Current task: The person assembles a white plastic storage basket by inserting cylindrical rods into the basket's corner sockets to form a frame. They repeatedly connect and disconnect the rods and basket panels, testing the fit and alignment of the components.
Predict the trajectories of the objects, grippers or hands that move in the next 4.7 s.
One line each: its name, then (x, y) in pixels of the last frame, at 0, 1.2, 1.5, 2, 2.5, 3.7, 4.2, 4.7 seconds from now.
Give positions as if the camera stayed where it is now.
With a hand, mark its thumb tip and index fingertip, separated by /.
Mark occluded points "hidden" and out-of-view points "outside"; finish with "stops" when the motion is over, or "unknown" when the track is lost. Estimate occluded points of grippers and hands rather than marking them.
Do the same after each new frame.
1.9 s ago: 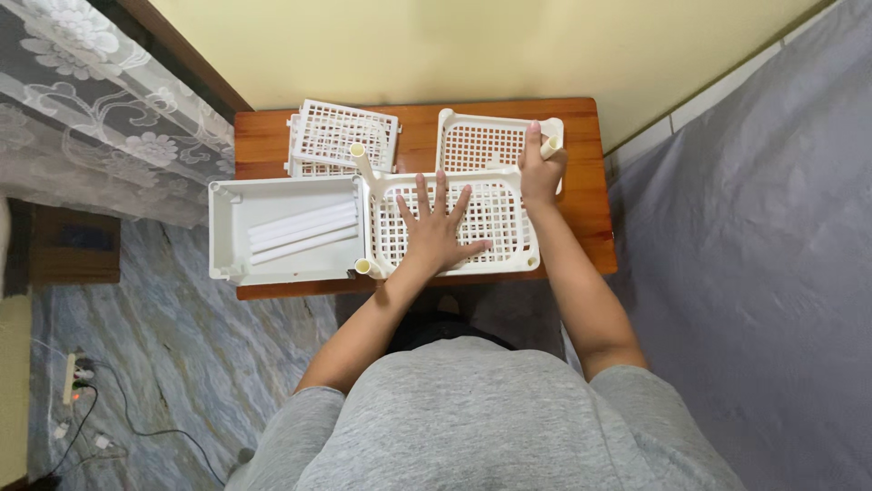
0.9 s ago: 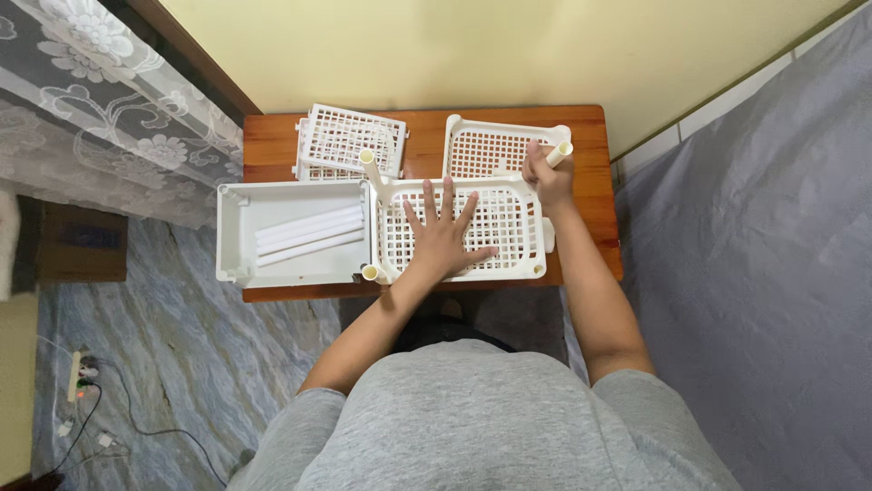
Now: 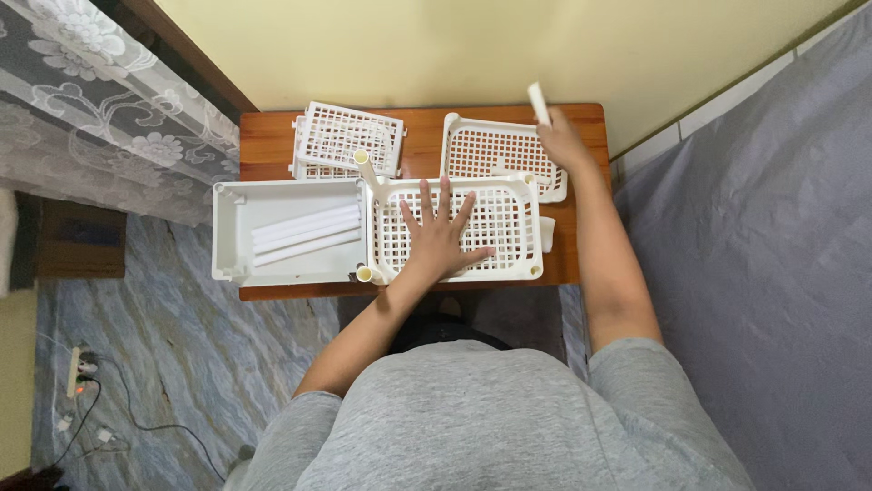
cream plastic rod: (542, 112) (516, 152) stops
left hand: (492, 256)/(471, 194) (490, 258)/(470, 198) (479, 253)/(462, 208) (382, 285)/(366, 289) (357, 213)/(354, 203) (367, 165)/(361, 126) (373, 168)/(377, 159) (372, 161)/(374, 153)
right hand: (539, 123)/(536, 117) (539, 135)/(545, 118) (516, 143)/(520, 124) (362, 175)/(358, 142) (335, 162)/(356, 169) (444, 264)/(444, 200) (471, 292)/(447, 241) (456, 294)/(446, 240)

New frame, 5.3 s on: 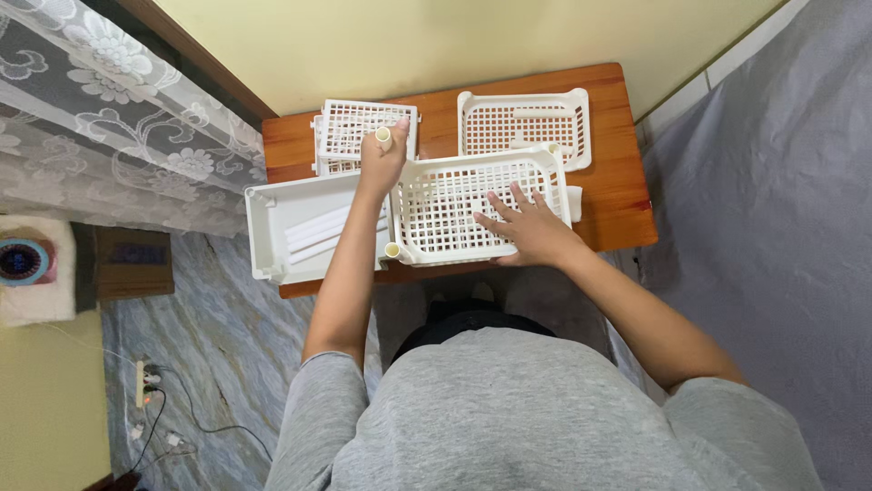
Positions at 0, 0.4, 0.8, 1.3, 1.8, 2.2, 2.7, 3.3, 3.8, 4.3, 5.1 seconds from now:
left hand: (402, 122)/(398, 156) (399, 120)/(401, 149) (415, 132)/(404, 163) (407, 122)/(394, 152) (411, 130)/(403, 164) (392, 122)/(396, 158) (413, 160)/(411, 157) (395, 168)/(399, 157) (397, 170)/(392, 141) (390, 171)/(396, 156) (404, 161)/(387, 166)

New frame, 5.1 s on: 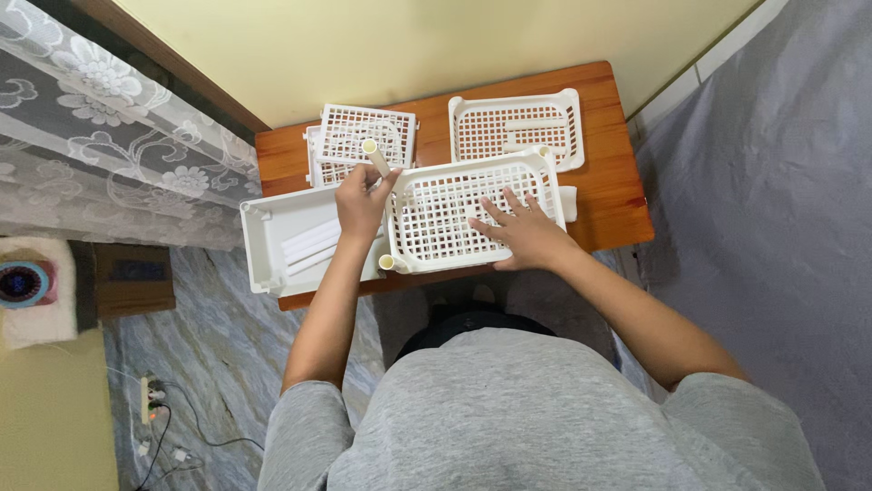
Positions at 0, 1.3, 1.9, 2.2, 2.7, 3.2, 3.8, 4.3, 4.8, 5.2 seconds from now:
cream plastic rod: (379, 161) (337, 135) (355, 171) (386, 184) (421, 200) (565, 56) (526, 129) (531, 144) stops
left hand: (397, 171)/(380, 176) (366, 160)/(359, 162) (374, 205)/(375, 191) (387, 219)/(390, 205) (402, 228)/(406, 213) (377, 261)/(381, 242) (401, 273)/(406, 245) (401, 271)/(409, 250) (402, 273)/(408, 259) (404, 279)/(400, 252)
right hand: (498, 270)/(470, 221) (501, 270)/(473, 221) (484, 260)/(475, 213) (458, 207)/(458, 186) (431, 194)/(425, 183) (564, 47)/(567, 25) (539, 134)/(530, 122) (534, 116)/(536, 108) (541, 195)/(564, 143) (546, 194)/(557, 142)

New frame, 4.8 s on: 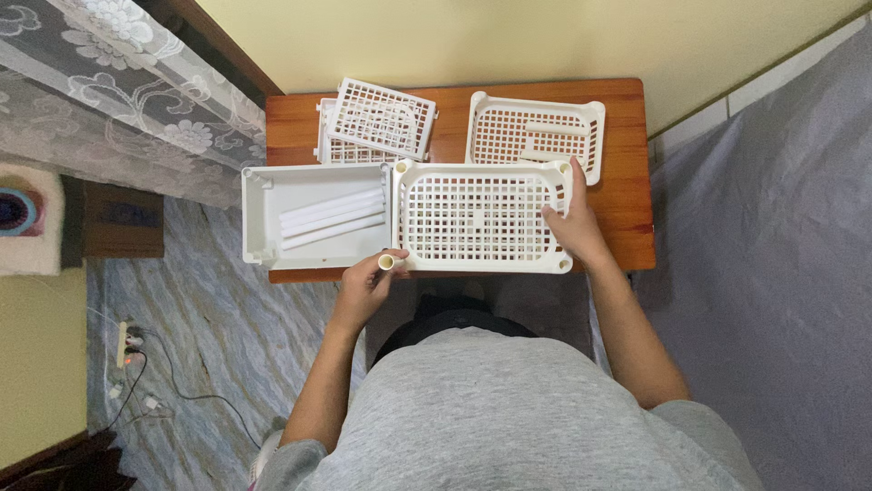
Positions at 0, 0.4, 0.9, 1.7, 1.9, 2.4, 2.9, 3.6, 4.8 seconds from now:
cream plastic rod: (392, 262) (389, 264) (348, 270) hidden hidden hidden hidden hidden (509, 67)
left hand: (396, 269)/(404, 256) (397, 276)/(396, 248) (387, 262)/(394, 264) (404, 278)/(390, 294) (403, 276)/(392, 289) (385, 260)/(374, 266) (365, 253)/(358, 258) (380, 249)/(370, 257) (348, 213)/(339, 219)
right hand: (546, 209)/(576, 161) (551, 210)/(569, 158) (547, 208)/(563, 156) (549, 207)/(560, 154) (549, 206)/(564, 154) (530, 201)/(573, 156) (412, 319)/(407, 306) (397, 365)/(387, 353) (541, 82)/(538, 75)

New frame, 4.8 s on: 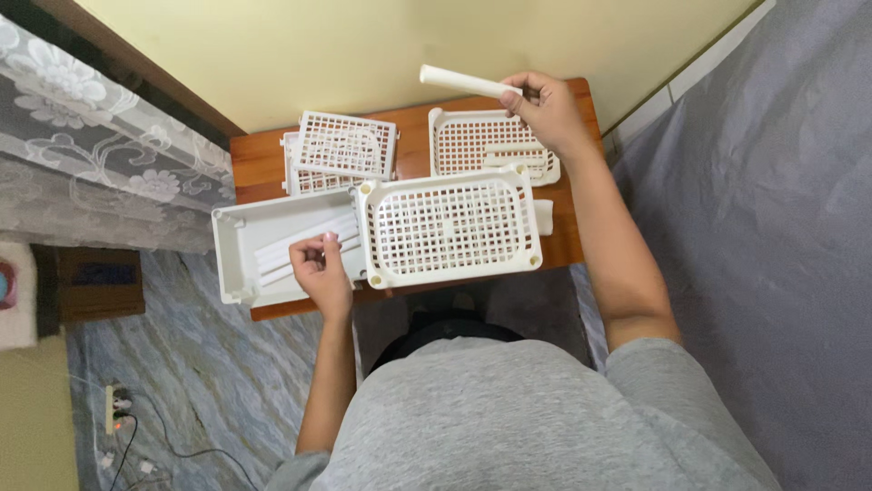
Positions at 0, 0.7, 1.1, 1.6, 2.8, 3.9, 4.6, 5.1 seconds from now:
white two-tier plastic basket rack: (448, 228) (448, 228) (448, 228) (448, 228) (474, 231) (431, 224) (444, 232) (456, 240)
cream plastic rod: (470, 83) (490, 133) (492, 138) (492, 149) stops
left hand: (329, 238)/(320, 244) (301, 254)/(293, 261) (308, 253)/(299, 261) (324, 241)/(300, 224) (380, 243)/(373, 210) (354, 227)/(340, 168) (405, 215)/(393, 168) (417, 207)/(390, 177)
right hand: (502, 94)/(499, 88) (505, 131)/(507, 121) (512, 135)/(510, 121) (542, 142)/(562, 110) (553, 203)/(549, 181) (514, 191)/(507, 175) (489, 197)/(499, 154) (504, 177)/(496, 160)

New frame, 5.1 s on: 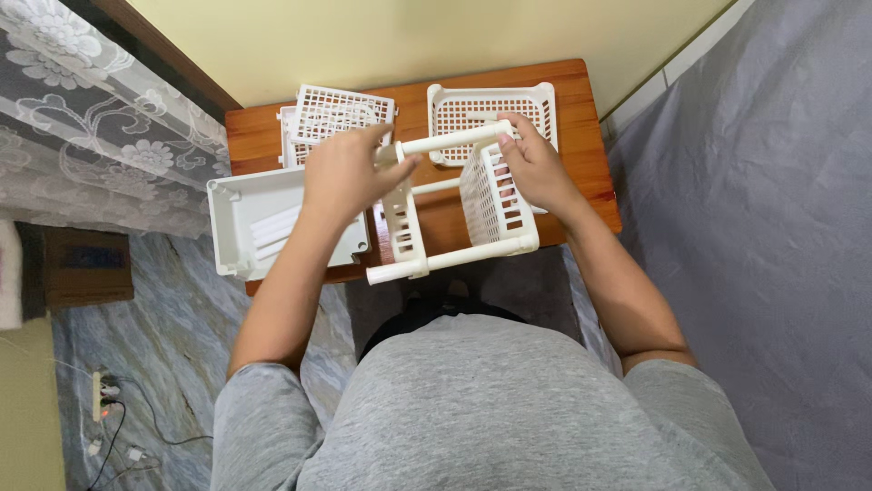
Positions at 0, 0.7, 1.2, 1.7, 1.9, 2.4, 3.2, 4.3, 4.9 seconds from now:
white two-tier plastic basket rack: (452, 202) (439, 207) (432, 212) (441, 201) (444, 197) (445, 198) (453, 207) (461, 211) (454, 219)
left hand: (413, 165)/(385, 135) (415, 160)/(407, 160) (395, 162)/(396, 181) (406, 146)/(404, 162) (406, 142)/(404, 158) (407, 145)/(416, 153) (424, 147)/(413, 170) (432, 155)/(422, 175) (427, 162)/(416, 180)
right hand: (501, 137)/(493, 120) (478, 141)/(467, 124) (469, 134)/(459, 134) (489, 113)/(476, 122) (493, 109)/(481, 119) (494, 112)/(483, 122) (499, 119)/(492, 136) (506, 123)/(503, 138) (501, 134)/(501, 146)

